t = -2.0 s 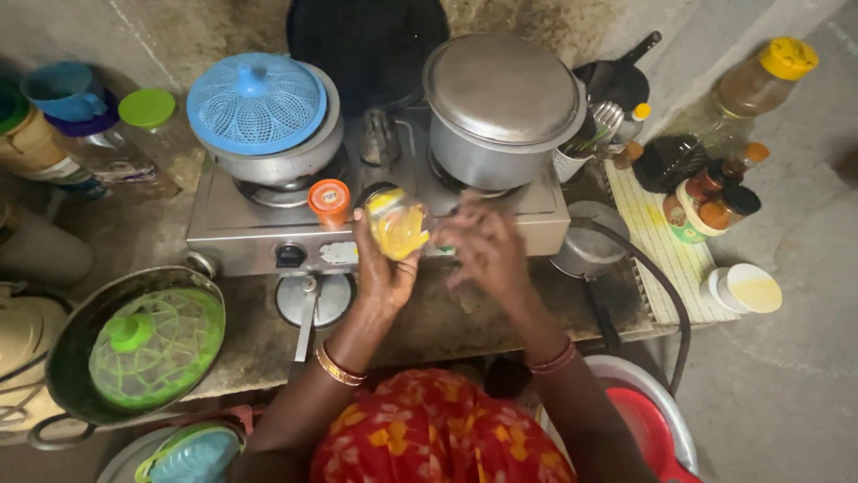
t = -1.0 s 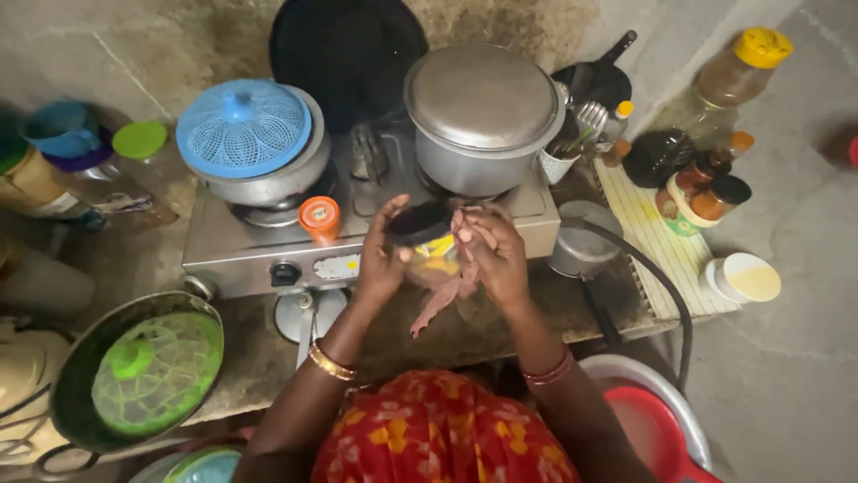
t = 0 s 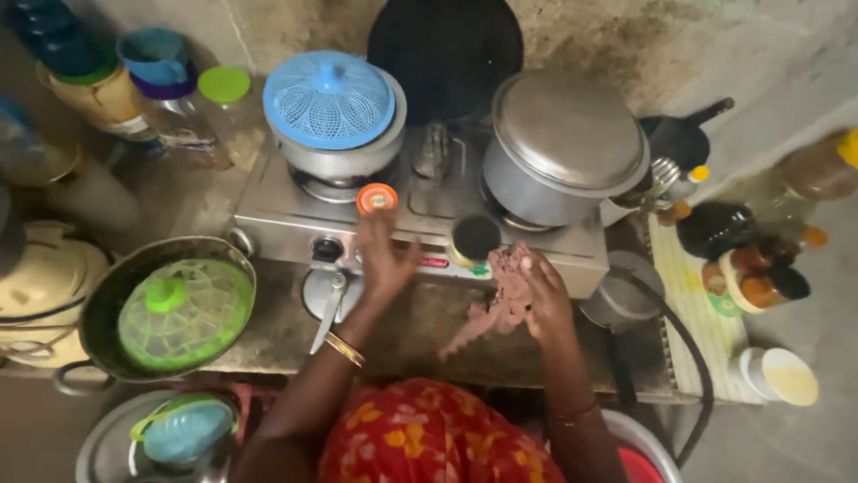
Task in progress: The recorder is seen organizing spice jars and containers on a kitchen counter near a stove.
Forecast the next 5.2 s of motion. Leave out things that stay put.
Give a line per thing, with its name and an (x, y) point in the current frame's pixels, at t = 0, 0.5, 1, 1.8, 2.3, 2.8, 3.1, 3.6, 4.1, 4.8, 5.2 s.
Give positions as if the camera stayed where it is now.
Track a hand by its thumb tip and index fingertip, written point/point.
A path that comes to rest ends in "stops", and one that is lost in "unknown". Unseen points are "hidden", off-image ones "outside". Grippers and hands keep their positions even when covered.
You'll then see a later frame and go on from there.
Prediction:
small glass jar with black lid and yellow label: (473, 243) (473, 243) (446, 314) (454, 217) (448, 209) stops
small orange plastic container: (377, 203) (375, 211) (380, 213) (380, 213) (391, 210) (390, 230) (384, 229) (384, 228) (384, 231) (369, 222) (354, 219)
pinkish-brown cleaning rag: (499, 298) (476, 290) (484, 298) (497, 312) (453, 279) (411, 247) (401, 248) (408, 242) (404, 249) (399, 258) (400, 268)
left hand: (417, 241)/(393, 209) (391, 222)/(367, 191) (407, 256)/(391, 228) (470, 242)/(432, 198) (408, 225)/(372, 182) (400, 258)/(395, 211) (394, 260)/(394, 213) (393, 254)/(394, 210) (394, 254)/(394, 211) (379, 219)/(383, 209) (357, 225)/(359, 212)
right hand: (526, 260)/(511, 247) (466, 270)/(460, 266) (449, 339)/(453, 298) (507, 281)/(497, 281) (453, 248)/(446, 236) (398, 253)/(385, 233) (385, 252)/(375, 232) (386, 229)/(384, 214) (397, 239)/(394, 225) (384, 223)/(387, 214) (393, 231)/(396, 223)

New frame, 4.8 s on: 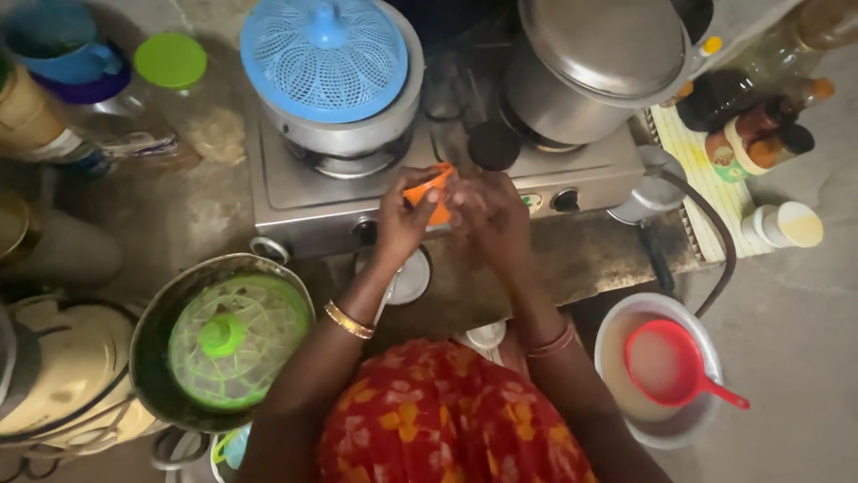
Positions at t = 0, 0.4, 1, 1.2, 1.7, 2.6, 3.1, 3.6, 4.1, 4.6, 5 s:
small glass jar with black lid and yellow label: (492, 149) (492, 149) (492, 149) (492, 149) (492, 149) (492, 149) (503, 156) (644, 174) outside (816, 200) (816, 200)
small orange plastic container: (430, 196) (436, 205) (447, 213) (433, 223) (418, 214) (506, 135) (502, 125) (636, 169) (829, 247) (758, 202) (730, 199)
pinkish-brown cleaning rag: (461, 221) (463, 230) (473, 241) (468, 230) (451, 236) (490, 221) (459, 252) stops
left hand: (438, 189)/(434, 174) (438, 210)/(429, 192) (446, 239)/(420, 175) (449, 243)/(431, 205) (392, 205)/(424, 190) (525, 162)/(495, 93) (507, 150)/(486, 97) (634, 200)/(628, 137) (811, 274)/(822, 222) (751, 227)/(746, 179) (728, 225)/(717, 177)
right hand: (463, 198)/(459, 185) (472, 203)/(464, 190) (489, 211)/(483, 194) (470, 230)/(474, 210) (447, 256)/(448, 240) (485, 223)/(479, 212) (493, 178)/(535, 123) (654, 199)/(688, 142) outside (778, 232)/(853, 248) (764, 215)/(814, 214)

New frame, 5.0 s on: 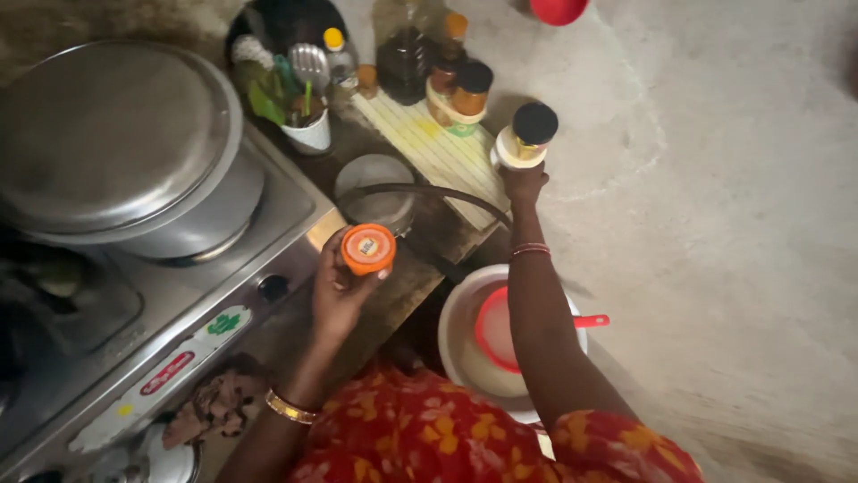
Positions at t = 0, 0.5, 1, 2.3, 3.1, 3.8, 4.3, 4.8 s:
small orange plastic container: (367, 251) (209, 305) outside outside stops
pinkish-brown cleaning rag: (214, 407) (214, 407) (214, 407) (244, 281) (283, 223) (312, 200) (312, 203) (316, 196)
white holder cup filled with utensils: (306, 123) (306, 123) (306, 123) (306, 123) (306, 123) (291, 101) (282, 96) (369, 123)
left hand: (385, 272)/(353, 230) (244, 324)/(167, 299) outside outside (230, 289)/(228, 262) (290, 232)/(269, 196) (293, 235)/(271, 197) (291, 233)/(279, 198)
right hand: (498, 166)/(530, 144) (488, 177)/(522, 153) (241, 292)/(245, 286) (201, 330)/(192, 319) (262, 275)/(248, 258) (306, 114)/(313, 103) (286, 95)/(285, 85) (397, 109)/(389, 92)

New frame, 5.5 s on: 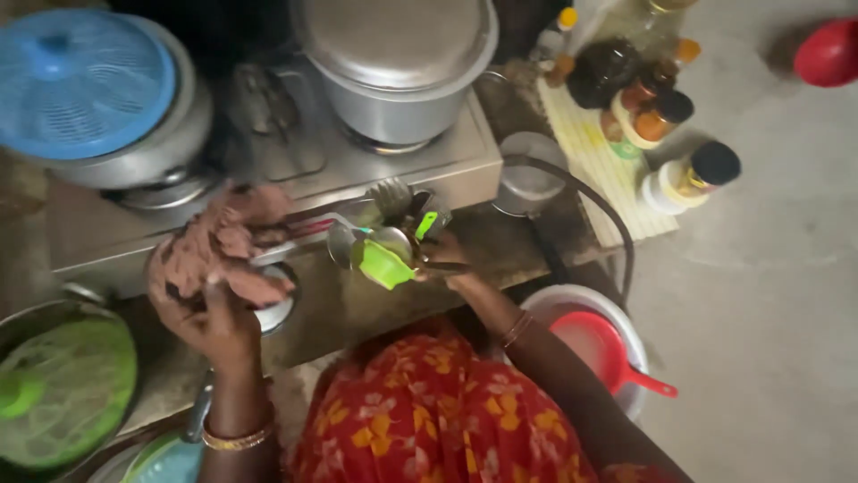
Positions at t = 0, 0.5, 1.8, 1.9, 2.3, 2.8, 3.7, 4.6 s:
pinkish-brown cleaning rag: (225, 248) (252, 275) (382, 214) (416, 207) (347, 325) (343, 320) (451, 214) (440, 284)
white holder cup filled with utensils: (399, 252) (368, 265) (301, 323) stops
wooden spoon: (440, 267) (402, 281) (341, 270) (354, 300) (263, 281) (270, 242) (294, 267) (236, 222)
left hand: (215, 267)/(166, 245) (230, 297)/(206, 252) (338, 271)/(344, 209) (322, 271)/(328, 216) (223, 205)/(219, 162) (190, 112)/(184, 68) (286, 302)/(283, 297) (321, 223)/(308, 200)
right hand: (417, 246)/(409, 232) (405, 276)/(398, 255) (393, 213)/(384, 178) (431, 192)/(422, 172) (334, 330)/(331, 301) (338, 333)/(331, 272) (426, 203)/(423, 186) (425, 269)/(425, 264)

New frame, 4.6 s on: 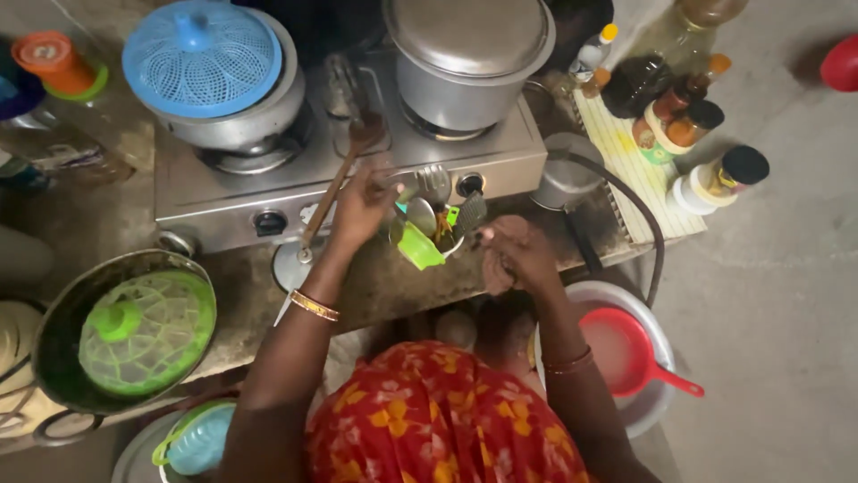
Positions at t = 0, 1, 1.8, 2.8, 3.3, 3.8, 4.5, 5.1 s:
pinkish-brown cleaning rag: (503, 252) (537, 214) (541, 247) (444, 258) (472, 245) (475, 250) (501, 258) (480, 269)
wooden spoon: (338, 181) (338, 181) (340, 167) (473, 196) (485, 205) (484, 214) stops
left hand: (401, 189)/(388, 169) (432, 238)/(441, 225) (333, 192)/(307, 181) (409, 285)/(404, 257) (438, 273)/(417, 213) (426, 263)/(409, 217) (384, 215)/(362, 180) (362, 190)/(356, 185)
right hand: (490, 237)/(489, 234) (535, 191)/(540, 178) (543, 220)/(538, 218) (434, 243)/(428, 229) (462, 238)/(481, 216) (462, 241)/(474, 239) (489, 241)/(493, 225) (466, 262)/(466, 244)

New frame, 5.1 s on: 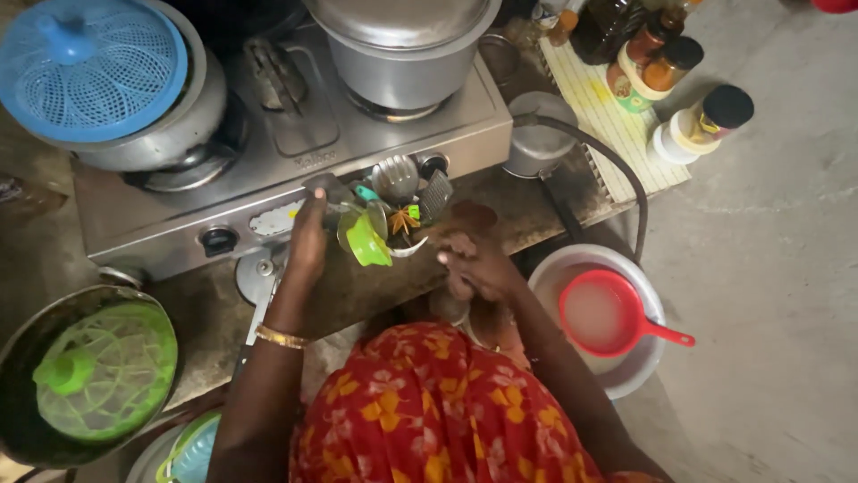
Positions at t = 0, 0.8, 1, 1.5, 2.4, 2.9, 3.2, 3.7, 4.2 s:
pinkish-brown cleaning rag: (459, 268) (558, 162) (576, 142) (627, 87) (540, 40) (577, 14) (567, 17) (560, 23) (540, 138)
white holder cup filled with utensils: (395, 228) (496, 231) (555, 188) (576, 42) (514, 16) (509, 35) stops
wooden spoon: (453, 221) (577, 169) (651, 118) outside outside outside stops
tiny bottle with orange cap: (563, 26) (563, 26) (563, 26) hidden hidden hidden hidden hidden (531, 133)
left hand: (322, 197)/(317, 190) (403, 237)/(415, 209) (429, 216)/(448, 202) (516, 121)/(522, 99) (508, 113)/(502, 96) (513, 112)/(504, 96) (515, 112)/(505, 100) (515, 113)/(505, 102) (509, 159)/(511, 133)
right hand: (442, 263)/(441, 242) (516, 219)/(510, 224) (569, 175)/(554, 172) (629, 21)/(627, 24) outside/(528, 5) (538, 44)/(542, 46) (551, 21)/(559, 19) (571, 35)/(585, 20) (539, 159)/(526, 124)

